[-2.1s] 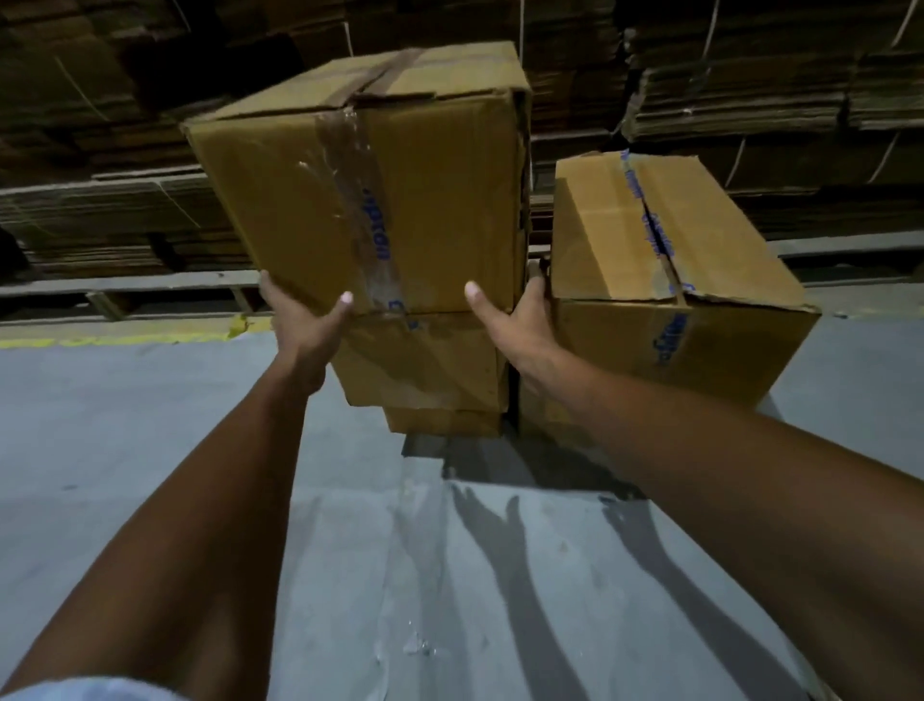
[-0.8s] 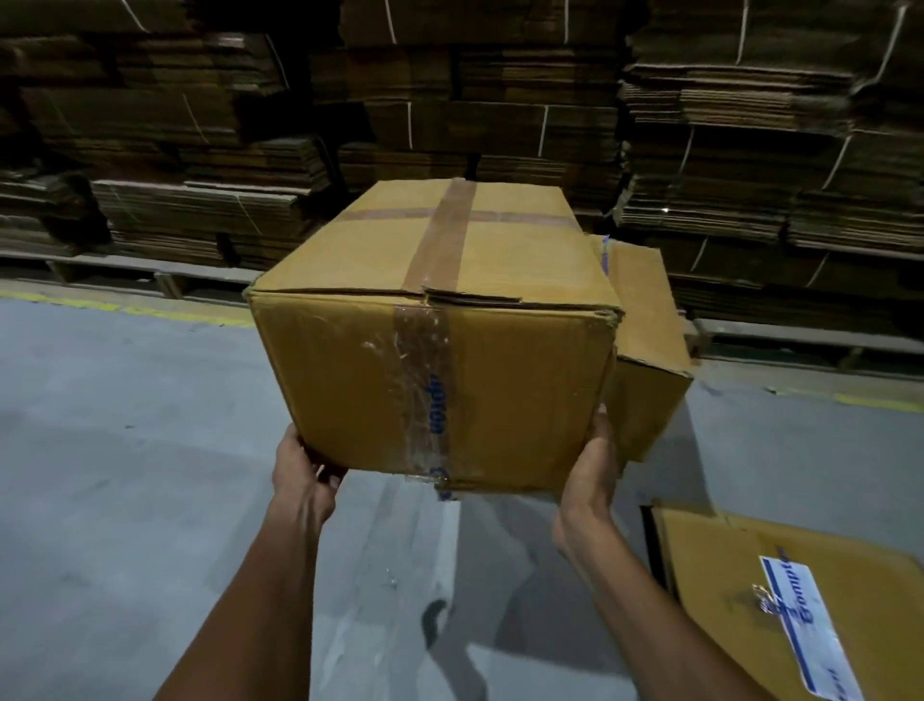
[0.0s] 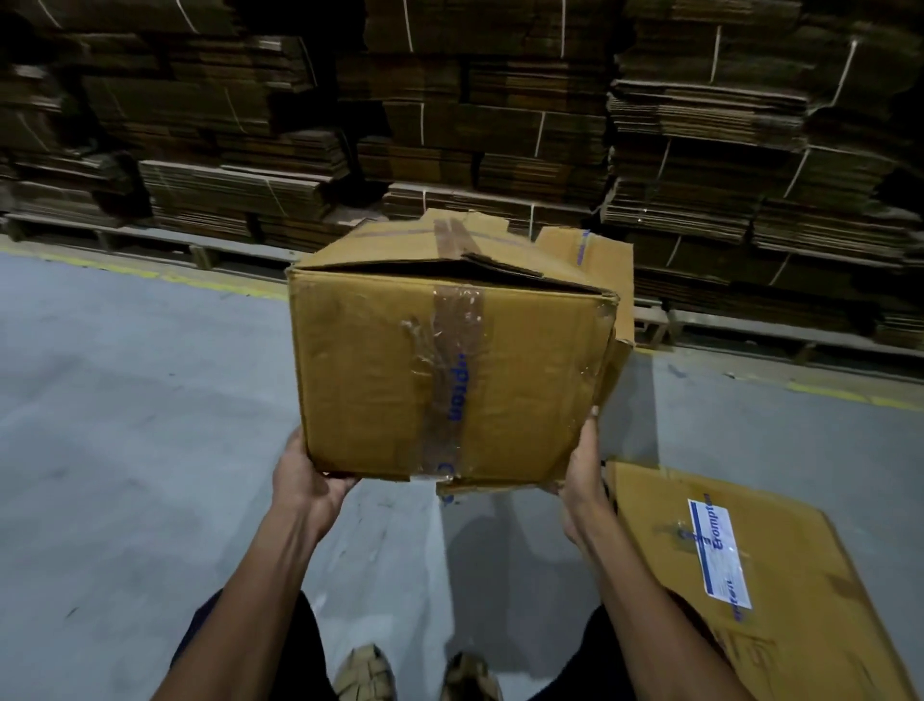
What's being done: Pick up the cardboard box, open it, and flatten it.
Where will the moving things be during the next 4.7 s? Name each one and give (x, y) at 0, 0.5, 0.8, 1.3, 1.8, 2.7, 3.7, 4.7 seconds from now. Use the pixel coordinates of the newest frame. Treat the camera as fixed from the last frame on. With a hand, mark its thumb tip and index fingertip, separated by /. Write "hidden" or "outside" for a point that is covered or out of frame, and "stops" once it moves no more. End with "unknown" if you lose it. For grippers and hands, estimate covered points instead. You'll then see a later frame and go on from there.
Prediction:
cardboard box with brown tape: (452, 351) (425, 463) (423, 510) (426, 497) (426, 485) (415, 527) (439, 497) (462, 525)
left hand: (320, 424)/(338, 415) (315, 538)/(330, 527) (315, 541)/(324, 536) (375, 560)/(326, 507) (366, 512)/(329, 495) (313, 502)/(298, 530) (398, 519)/(352, 478) (396, 624)/(427, 565)
right hand: (595, 407)/(567, 406) (561, 481)/(528, 495) (541, 477)/(534, 490) (487, 557)/(512, 522) (487, 491)/(511, 474) (509, 493)/(519, 514) (467, 532)/(532, 475) (612, 552)/(658, 565)

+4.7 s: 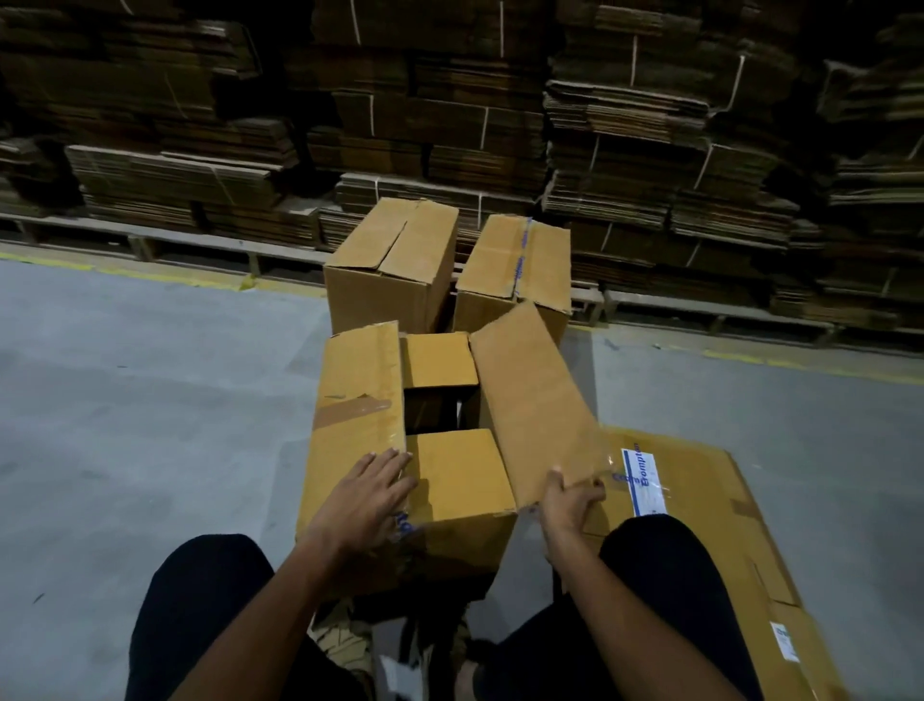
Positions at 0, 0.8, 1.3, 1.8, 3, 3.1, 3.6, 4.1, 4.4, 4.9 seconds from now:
cardboard box with brown tape: (430, 460) (421, 454) (394, 461) (394, 458) (401, 484) (402, 485) (402, 459) (408, 469) (409, 468) (406, 448)
left hand: (378, 541)/(402, 494) (341, 480)/(331, 450) (322, 485)/(275, 447) (328, 462)/(302, 459) (354, 570)/(348, 513) (353, 581)/(350, 524) (351, 565)/(347, 528) (373, 439)/(349, 409) (355, 422)/(321, 400) (347, 413)/(321, 395)
right hand: (553, 469)/(588, 478) (470, 483)/(493, 450) (466, 474)/(501, 453) (496, 435)/(496, 453) (477, 466)/(473, 461) (457, 516)/(456, 484) (455, 543)/(460, 524) (425, 515)/(446, 509) (379, 436)/(391, 413) (359, 373)/(361, 320)

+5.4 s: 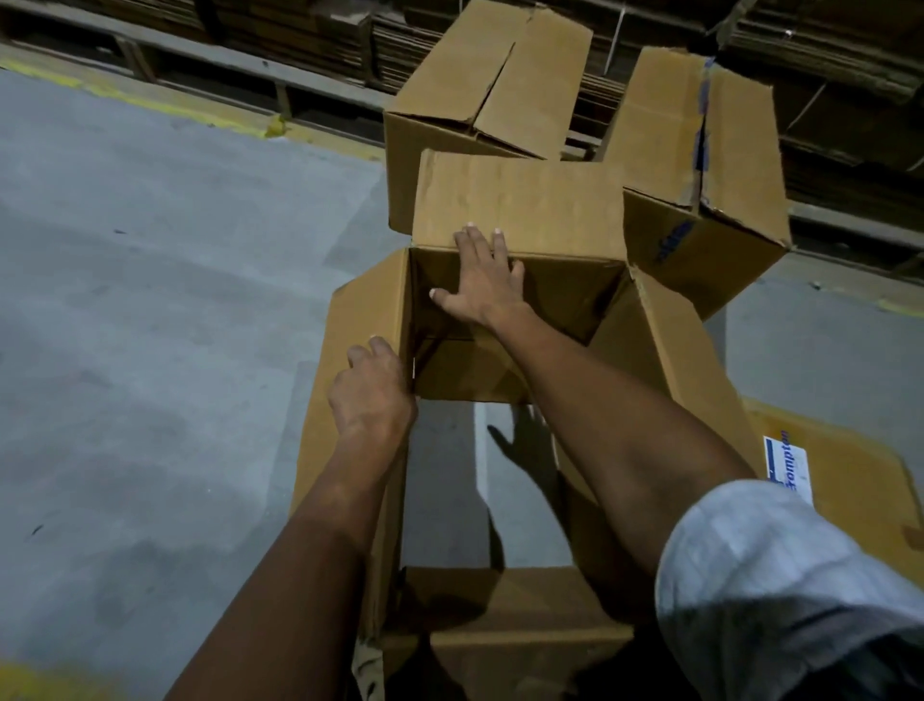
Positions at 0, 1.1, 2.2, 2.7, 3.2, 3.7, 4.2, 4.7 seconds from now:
cardboard box with brown tape: (513, 419) (512, 471) (547, 523) (603, 558) (713, 606) (709, 575) (700, 548) (655, 514)
left hand: (411, 394)/(369, 346) (350, 395)/(224, 382) (288, 406)/(212, 394) (352, 451)/(332, 463) (519, 524)/(507, 520) (481, 587)/(515, 587) (548, 594)/(594, 529) (510, 624)/(610, 549)
right hand: (434, 295)/(460, 235) (691, 378)/(735, 374) (861, 447)/(905, 442) (888, 500)/outside outside outside/(788, 425) (759, 442)/(764, 423) (760, 425)/(742, 403)

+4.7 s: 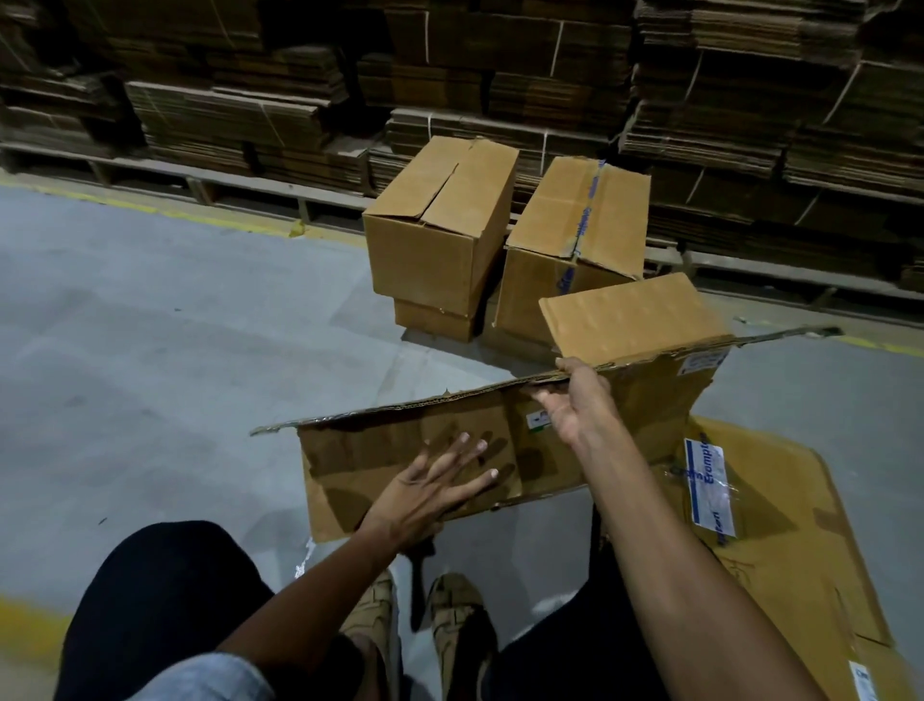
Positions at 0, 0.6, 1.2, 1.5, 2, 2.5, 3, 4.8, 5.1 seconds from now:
cardboard box with brown tape: (505, 434) (511, 428) (527, 446) (513, 443) (499, 445) (513, 455) (673, 449) (751, 570) (725, 568)
left hand: (425, 524)/(481, 460) (429, 451)/(449, 373) (549, 405)/(541, 385) (553, 409)/(542, 403) (532, 410)/(516, 404) (539, 413)/(522, 400) (645, 381)/(625, 359) (642, 493)/(629, 492) (622, 546)/(621, 554)
right hand: (549, 366)/(553, 361) (547, 378)/(549, 371) (593, 371)/(566, 410) (627, 305)/(630, 339) (554, 318)/(561, 314) (587, 421)/(573, 378) (782, 390)/(773, 374) (671, 551)/(677, 550) (639, 588)/(652, 588)

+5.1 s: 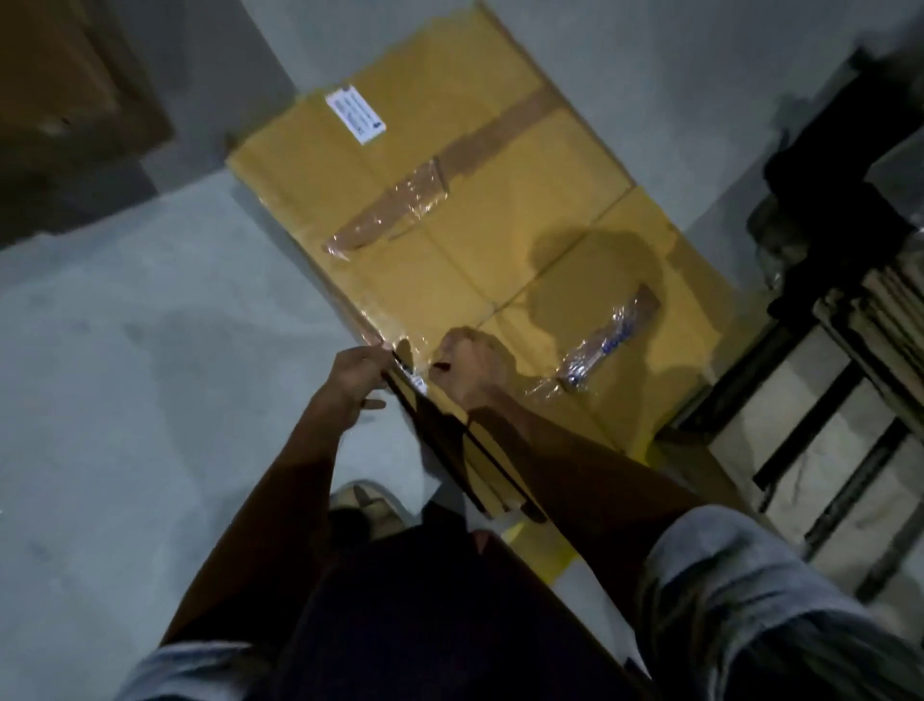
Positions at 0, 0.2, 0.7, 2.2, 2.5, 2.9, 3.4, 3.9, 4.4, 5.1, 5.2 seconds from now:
cardboard box with brown tape: (491, 267) (486, 270) (481, 266) (514, 194) stops
narrow cardboard box with blue-printed tape: (51, 65) (51, 65) (51, 65) (51, 65) (51, 65) outside outside outside hidden hidden hidden
left hand: (391, 355)/(397, 362) (419, 350)/(417, 358) (406, 355)/(399, 356) outside outside outside outside outside unknown
right hand: (437, 371)/(447, 353) (427, 427)/(439, 393) (428, 384)/(422, 369) outside outside/(5, 39) outside/(65, 23) (130, 70)/(100, 98) (97, 94)/(25, 98) outside (179, 602)/(103, 619) (89, 625)/(65, 576)

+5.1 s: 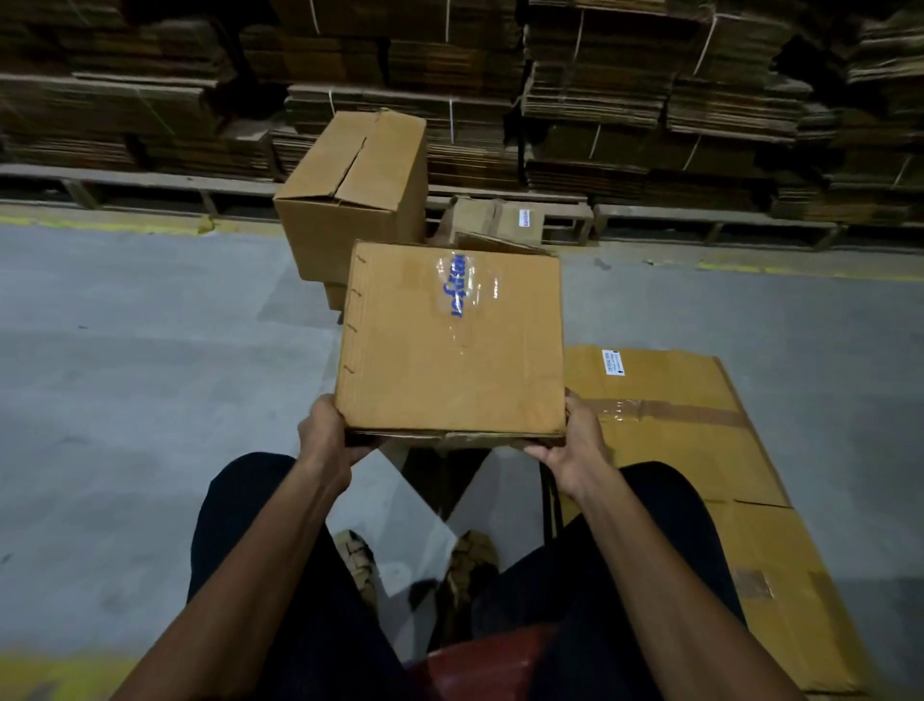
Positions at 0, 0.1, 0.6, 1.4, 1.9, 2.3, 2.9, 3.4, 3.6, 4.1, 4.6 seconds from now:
narrow cardboard box with blue-printed tape: (453, 343) (447, 337) (448, 366) (430, 381) (434, 416) (425, 394) (417, 432) (416, 437) (415, 438) (404, 438) (385, 444)
left hand: (339, 405)/(356, 401) (328, 398)/(346, 402) (368, 354)/(352, 396) (347, 367)/(333, 360) (385, 430)/(364, 420) (382, 422)/(346, 418) (400, 483)/(349, 443) (416, 536)/(406, 451) (410, 518)/(405, 437) (353, 475)/(349, 448) (339, 499)/(350, 468)
right hand: (557, 392)/(538, 388) (552, 379)/(535, 378) (520, 360)/(533, 353) (497, 372)/(528, 338) (477, 429)/(504, 423) (467, 412)/(494, 393) (443, 508)/(467, 423) (447, 505)/(451, 426) (457, 495)/(460, 424) (448, 526)/(429, 474) (425, 518)/(401, 496)

